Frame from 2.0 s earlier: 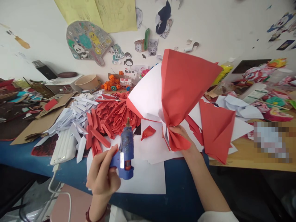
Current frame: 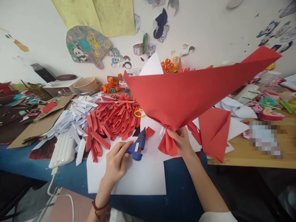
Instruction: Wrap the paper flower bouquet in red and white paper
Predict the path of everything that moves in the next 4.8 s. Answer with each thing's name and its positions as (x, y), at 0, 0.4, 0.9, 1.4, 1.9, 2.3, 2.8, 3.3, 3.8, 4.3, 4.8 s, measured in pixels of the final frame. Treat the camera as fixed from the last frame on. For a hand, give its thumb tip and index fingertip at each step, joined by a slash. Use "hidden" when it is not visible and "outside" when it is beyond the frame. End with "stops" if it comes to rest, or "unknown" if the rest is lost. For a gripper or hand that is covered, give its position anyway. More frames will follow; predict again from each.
red and white paper flower bouquet: (178, 97) (177, 98) (174, 98) (167, 99) (160, 100) (157, 95) (158, 94) (157, 95) (158, 96) (159, 102) (157, 101)
blue hot glue gun: (138, 145) (138, 146) (137, 147) (135, 148) (136, 152) (146, 160) (149, 158) (147, 157) (139, 160) (129, 159) (131, 160)
left hand: (126, 152)/(132, 142) (126, 154)/(132, 144) (126, 154)/(132, 144) (122, 155)/(130, 145) (124, 163)/(133, 149) (132, 167)/(141, 153) (135, 165)/(143, 151) (133, 163)/(142, 150) (126, 166)/(135, 153) (116, 168)/(126, 154) (118, 169)/(127, 154)

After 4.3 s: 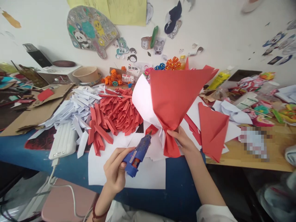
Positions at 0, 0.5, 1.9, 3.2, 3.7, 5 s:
blue hot glue gun: (137, 155) (139, 156) (143, 147) (143, 153) (147, 155) (151, 160)
left hand: (125, 163)/(134, 150) (127, 164)/(135, 150) (130, 152)/(138, 142) (131, 154)/(140, 146) (135, 155)/(144, 147) (135, 164)/(142, 150)

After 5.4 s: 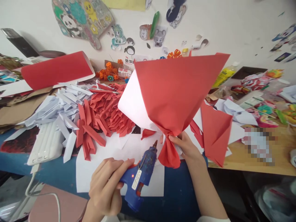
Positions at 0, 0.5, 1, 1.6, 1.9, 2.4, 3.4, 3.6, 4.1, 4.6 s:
red and white paper flower bouquet: (169, 96) (168, 100) (169, 98) (177, 94) (175, 94) (176, 96) (176, 96) (176, 96) (176, 96) (182, 92)
blue hot glue gun: (141, 176) (130, 172) (114, 177) (141, 148) (141, 147) (143, 149) (138, 144) (140, 146) (141, 148) (142, 145)
left hand: (122, 184)/(132, 162) (114, 181)/(124, 161) (100, 181)/(108, 163) (125, 149)/(135, 140) (127, 148)/(136, 140) (129, 152)/(138, 142) (125, 147)/(133, 140) (125, 149)/(134, 142) (126, 150)/(135, 142) (127, 148)/(136, 139)
right hand: (168, 137)/(165, 136) (167, 136)/(164, 131) (169, 135)/(166, 131) (171, 135)/(167, 135) (171, 135)/(167, 136) (172, 135)/(167, 132) (172, 133)/(168, 131) (171, 133)/(167, 132) (171, 133)/(167, 128) (174, 132)/(169, 128)

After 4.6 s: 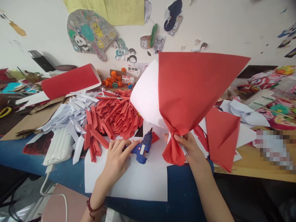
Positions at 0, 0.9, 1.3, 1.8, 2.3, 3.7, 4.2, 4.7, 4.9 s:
red and white paper flower bouquet: (179, 96) (184, 92) (185, 91) (187, 90) (188, 90) (195, 73) (176, 69) (184, 79) (192, 80)
blue hot glue gun: (143, 147) (143, 157) (141, 153) (132, 145) (143, 152) (134, 128) stops
left hand: (129, 150)/(138, 142) (126, 154)/(139, 149) (124, 153)/(136, 146) (116, 149)/(127, 140) (126, 153)/(137, 146) (124, 137)/(129, 129) (125, 137)/(128, 128) (125, 138)/(127, 128) (125, 138)/(126, 129)
right hand: (173, 134)/(170, 131) (176, 132)/(172, 130) (176, 131)/(173, 130) (177, 130)/(173, 130) (177, 131)/(173, 129) (178, 116)/(183, 104) (168, 104)/(181, 89) (172, 106)/(186, 93) (175, 106)/(190, 94)

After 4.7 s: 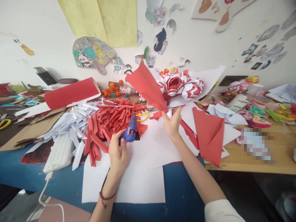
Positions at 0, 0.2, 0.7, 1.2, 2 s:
red and white paper flower bouquet: (170, 88) (176, 89) (184, 88) (183, 90) (174, 93)
blue hot glue gun: (130, 130) (130, 131) (132, 130) (137, 139) (142, 140)
left hand: (124, 139)/(125, 131) (124, 139)/(125, 131) (124, 139)/(125, 132) (126, 146)/(132, 137) (144, 136)/(141, 133)
right hand: (163, 110)/(173, 99) (165, 110)/(176, 100) (170, 109)/(188, 100) (168, 110)/(181, 102) (163, 114)/(173, 104)

